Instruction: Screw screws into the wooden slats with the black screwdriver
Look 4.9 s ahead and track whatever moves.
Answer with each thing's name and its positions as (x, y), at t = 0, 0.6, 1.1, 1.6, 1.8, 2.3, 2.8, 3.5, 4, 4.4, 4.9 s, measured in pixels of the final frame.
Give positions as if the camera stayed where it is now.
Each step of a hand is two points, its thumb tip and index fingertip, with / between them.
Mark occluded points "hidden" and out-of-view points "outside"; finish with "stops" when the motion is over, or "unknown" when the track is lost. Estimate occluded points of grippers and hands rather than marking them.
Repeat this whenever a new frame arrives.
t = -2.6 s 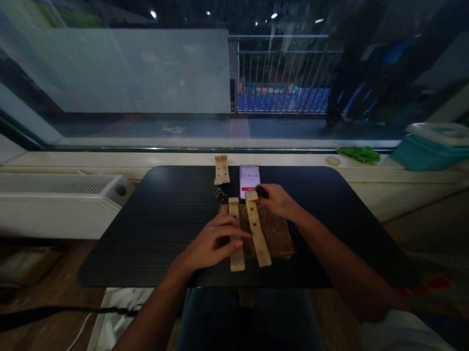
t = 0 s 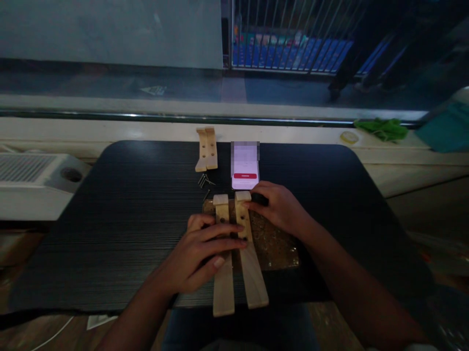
left hand: (227, 258)/(248, 244) (226, 250)/(247, 240) (226, 249)/(247, 239) (226, 249)/(241, 239) (225, 249)/(241, 241) (224, 250)/(241, 241) (224, 251)/(241, 242) (225, 247)/(243, 241) stops

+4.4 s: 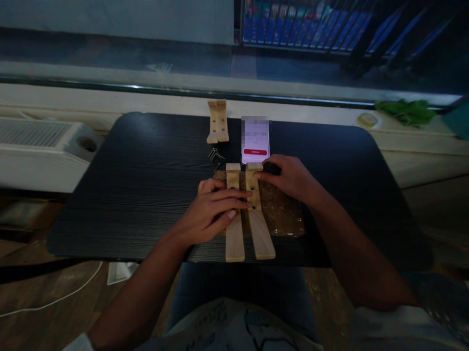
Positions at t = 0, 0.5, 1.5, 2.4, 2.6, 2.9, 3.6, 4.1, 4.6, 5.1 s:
black screwdriver: (271, 169) (271, 169) (271, 169) (271, 169) (271, 170) (271, 170) (282, 162) (284, 166) (283, 170) (279, 174)
right hand: (256, 174)/(253, 170) (256, 175)/(255, 172) (256, 176)/(254, 172) (256, 176)/(255, 172) (256, 176)/(256, 173) (256, 176)/(255, 173) (266, 171)/(264, 165) (269, 181)/(266, 172) (270, 185)/(264, 178) (266, 187)/(260, 185)

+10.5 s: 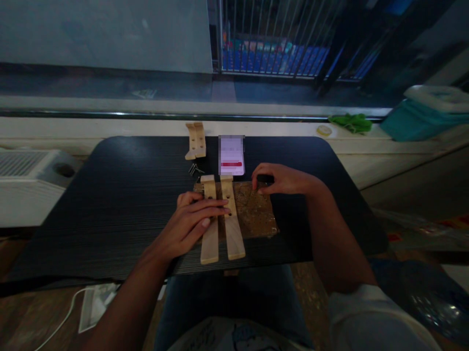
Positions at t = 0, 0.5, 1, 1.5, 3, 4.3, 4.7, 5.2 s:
black screwdriver: (265, 179) (271, 178) (256, 176) (249, 188) (250, 191) (251, 190) (250, 188) (248, 187)
long wooden slat with two holes: (231, 218) (230, 218) (232, 219) (234, 223) (234, 234) (234, 231) stops
right hand: (260, 193)/(254, 190) (264, 190)/(259, 189) (246, 195)/(239, 175) (236, 205)/(224, 178) (237, 205)/(226, 179) (234, 205)/(226, 179) (232, 201)/(226, 180) (231, 197)/(227, 180)

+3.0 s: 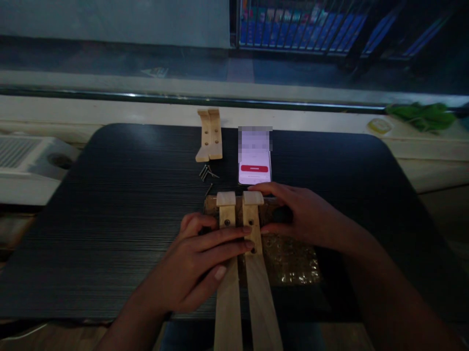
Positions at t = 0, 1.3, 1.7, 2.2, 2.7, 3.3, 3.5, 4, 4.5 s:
black screwdriver: (281, 214) (284, 214) (283, 211) (278, 208) (278, 206) (277, 206) (278, 206) (278, 198) (275, 196)
right hand: (261, 230)/(248, 192) (258, 231)/(248, 193) (256, 225)/(248, 194) (254, 217)/(249, 192) (254, 217)/(249, 192) (254, 217)/(249, 192) (253, 217)/(249, 191) (257, 207)/(253, 191) (252, 209)/(252, 193)

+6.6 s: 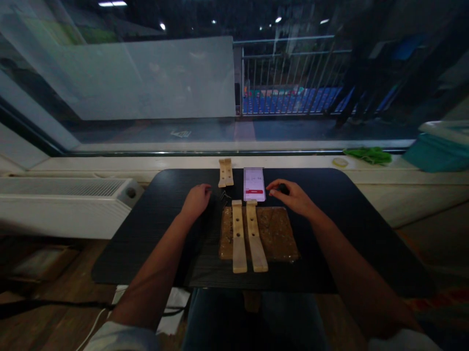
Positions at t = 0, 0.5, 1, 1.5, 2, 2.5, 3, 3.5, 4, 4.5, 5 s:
black screwdriver: (282, 188) (289, 213) (287, 242) (283, 247) (282, 249) (282, 248) (282, 247) (282, 247) (283, 246) (282, 243) (282, 238)
small metal screw: hidden (223, 206) (229, 217) (233, 219) (234, 222) (235, 221) (236, 221) (237, 220) (249, 217) (251, 218) (253, 219)
left hand: (209, 192)/(212, 190) (225, 204)/(221, 205) (233, 219)/(235, 217) (233, 222)/(238, 218) (235, 223)/(240, 219) (235, 222)/(239, 218) (236, 222)/(240, 218) (237, 221)/(240, 218) (247, 217)/(250, 217) stops
right hand: (270, 192)/(267, 191) (274, 215)/(263, 214) (282, 243)/(255, 233) (279, 240)/(254, 236) (276, 244)/(254, 238) (275, 242)/(254, 237) (275, 241)/(253, 237) (275, 241)/(254, 236) (278, 241)/(254, 236) (278, 241)/(253, 234) (281, 237)/(254, 232)

